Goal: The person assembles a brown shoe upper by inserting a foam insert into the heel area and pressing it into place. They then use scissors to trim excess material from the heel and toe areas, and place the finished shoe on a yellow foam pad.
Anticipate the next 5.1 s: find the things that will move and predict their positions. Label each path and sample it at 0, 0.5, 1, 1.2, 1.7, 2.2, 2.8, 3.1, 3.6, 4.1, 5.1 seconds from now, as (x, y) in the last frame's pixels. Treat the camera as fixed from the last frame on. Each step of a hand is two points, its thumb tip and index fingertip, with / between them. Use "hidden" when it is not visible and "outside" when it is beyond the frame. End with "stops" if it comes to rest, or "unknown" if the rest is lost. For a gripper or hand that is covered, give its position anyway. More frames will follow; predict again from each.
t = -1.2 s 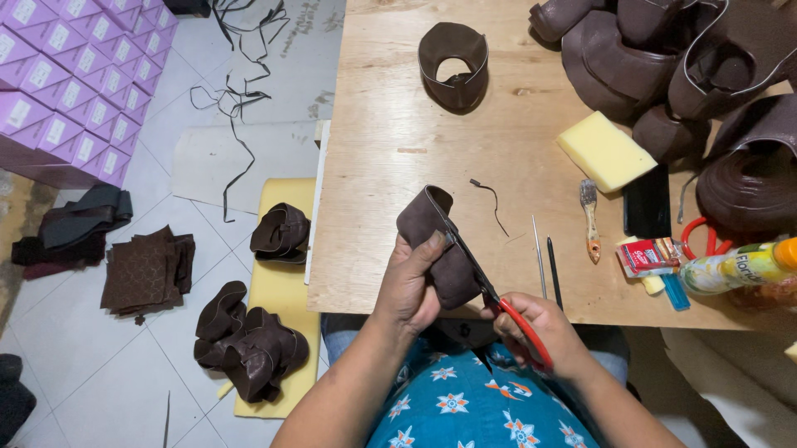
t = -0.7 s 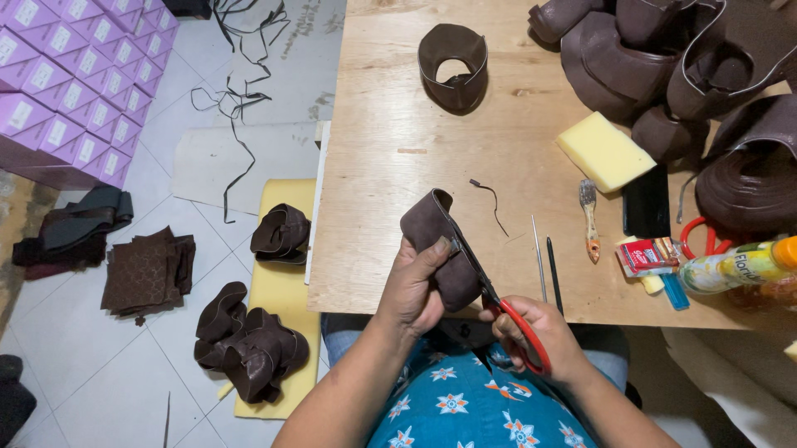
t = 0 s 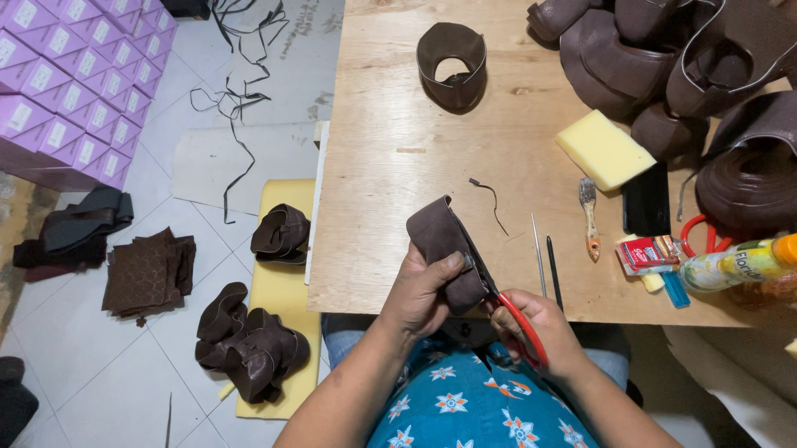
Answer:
brown leather shoe upper: (445, 253) (450, 254) (440, 240) (432, 229) (439, 234) (440, 232) (437, 212) (471, 195) (501, 200) (501, 235) (473, 242)
red-handled scissors: (493, 292) (496, 291) (511, 279) (501, 289) (500, 289) (502, 279) (497, 255) (494, 268) stops
left hand: (460, 258)/(450, 216) (465, 261)/(455, 219) (458, 245)/(445, 208) (460, 236)/(443, 201) (463, 242)/(440, 202) (460, 244)/(443, 199) (454, 253)/(456, 230) (473, 272)/(474, 253) (487, 283)/(480, 287) (471, 264)/(479, 263) (450, 256)/(465, 260)
right hand: (496, 309)/(488, 314) (495, 308)/(490, 312) (508, 305)/(497, 289) (499, 322)/(492, 298) (499, 314)/(489, 307) (504, 298)/(501, 297) (498, 275)/(520, 269) (523, 251)/(507, 236) (519, 246)/(498, 240) (549, 251)/(511, 226) (473, 249)/(466, 227)

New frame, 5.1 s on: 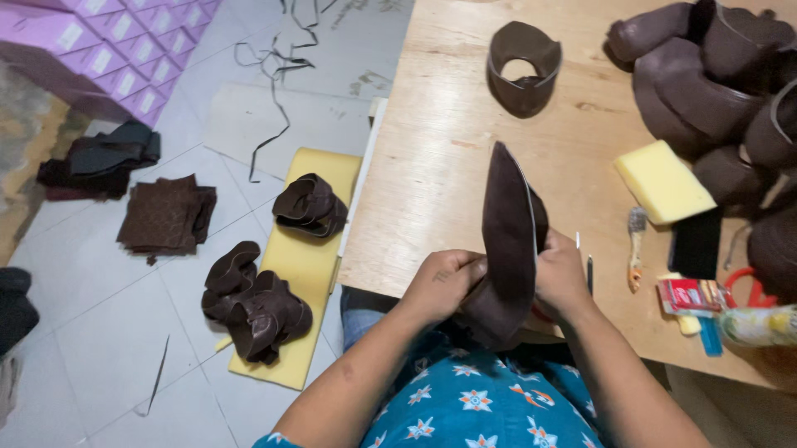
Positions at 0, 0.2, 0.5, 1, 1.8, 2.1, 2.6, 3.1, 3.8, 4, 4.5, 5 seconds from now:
brown leather shoe upper: (509, 249) (525, 190) (445, 173) (290, 200) (297, 254) stops
red-handled scissors: (540, 309) (540, 309) (540, 309) (540, 309) (540, 309) (540, 309) (540, 309) (540, 309) (540, 309) (540, 309) (540, 309) (536, 267)
brown leather shoe upper: (523, 70) (523, 70) (523, 70) (523, 70) (523, 70) (523, 70) (523, 70) (527, 75) (464, 202) (462, 219) (525, 190) (534, 208)
left hand: (484, 259)/(497, 265) (467, 269)/(462, 228) (419, 231)/(426, 237) (305, 247)/(297, 240) (326, 260)/(333, 260) (377, 268)/(386, 259) unknown
right hand: (510, 256)/(505, 233) (517, 220)/(520, 209) (458, 244)/(462, 223) (440, 272)/(441, 237) (444, 271)/(446, 237) (438, 261)/(438, 238) (512, 138)/(526, 96) (531, 124)/(533, 117) (525, 284)/(520, 275) (510, 272)/(501, 270) (507, 278)/(509, 274) (528, 291)/(544, 276)

